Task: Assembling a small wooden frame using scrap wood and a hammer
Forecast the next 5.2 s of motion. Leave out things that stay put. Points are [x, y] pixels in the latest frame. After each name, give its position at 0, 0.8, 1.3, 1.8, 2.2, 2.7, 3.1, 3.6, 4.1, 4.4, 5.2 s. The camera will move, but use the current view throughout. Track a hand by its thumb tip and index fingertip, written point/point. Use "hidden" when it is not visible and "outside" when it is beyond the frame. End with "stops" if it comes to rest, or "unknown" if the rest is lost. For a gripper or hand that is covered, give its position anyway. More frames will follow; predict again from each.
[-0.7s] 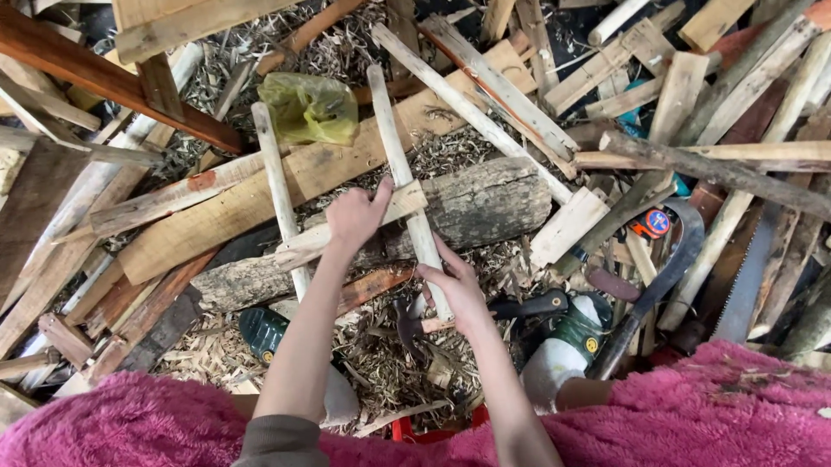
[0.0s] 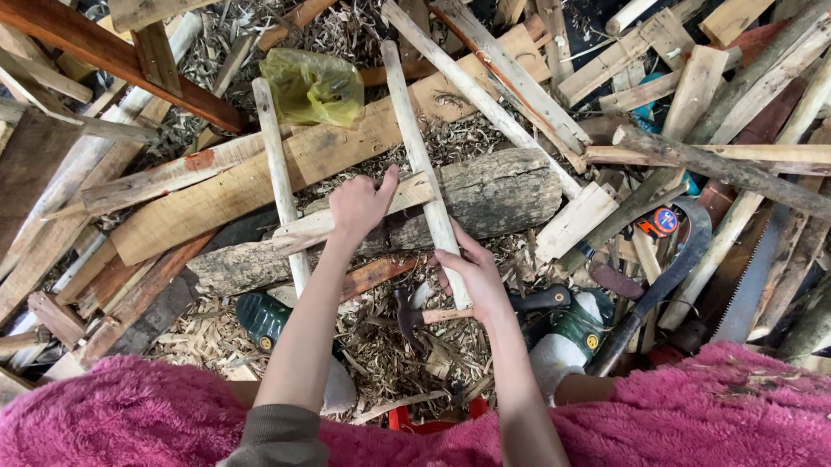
claw hammer with black grip: [473, 311] [473, 311] [473, 311] [473, 311] [473, 311] [473, 311] [469, 309] [462, 332] [493, 409] [544, 306] [454, 217]
left hand: [396, 171]/[384, 205] [396, 170]/[382, 202] [398, 169]/[388, 202] [397, 168]/[389, 200] [399, 167]/[385, 195] [394, 169]/[383, 192] [384, 170]/[381, 191] [376, 174]/[382, 190] [386, 160]/[385, 200] [385, 163]/[384, 203] [389, 177]/[396, 190]
right hand: [437, 254]/[448, 218] [435, 255]/[445, 226] [438, 253]/[449, 224] [439, 253]/[450, 223] [439, 252]/[447, 224] [508, 306]/[508, 310] [463, 316]/[458, 297] [451, 344]/[455, 334] [482, 427]/[478, 423] [507, 295]/[496, 298] [444, 221]/[416, 191]

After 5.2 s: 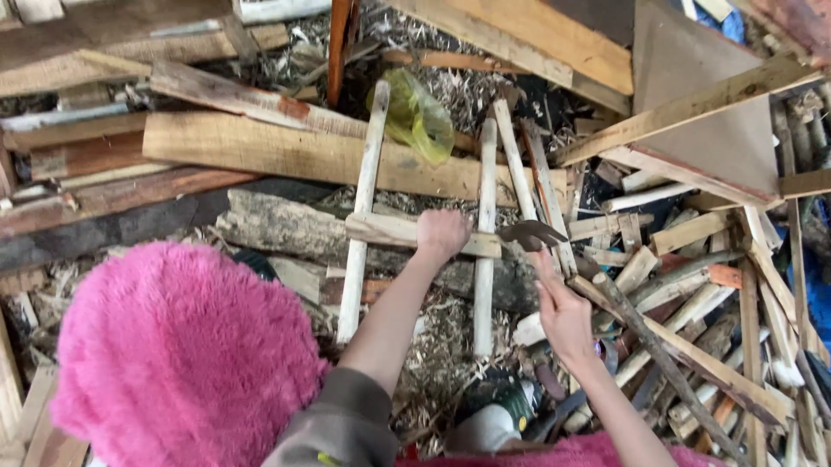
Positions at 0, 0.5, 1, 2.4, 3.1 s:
claw hammer with black grip: [551, 285] [583, 273] [567, 288] [566, 290] [523, 302]
left hand: [459, 224]/[450, 235] [466, 227]/[457, 234] [460, 225]/[455, 235] [464, 220]/[450, 229] [468, 213]/[459, 210]
right hand: [536, 284]/[534, 255] [564, 270]/[567, 248] [557, 290]/[552, 264] [552, 285]/[550, 260] [507, 288]/[506, 252]

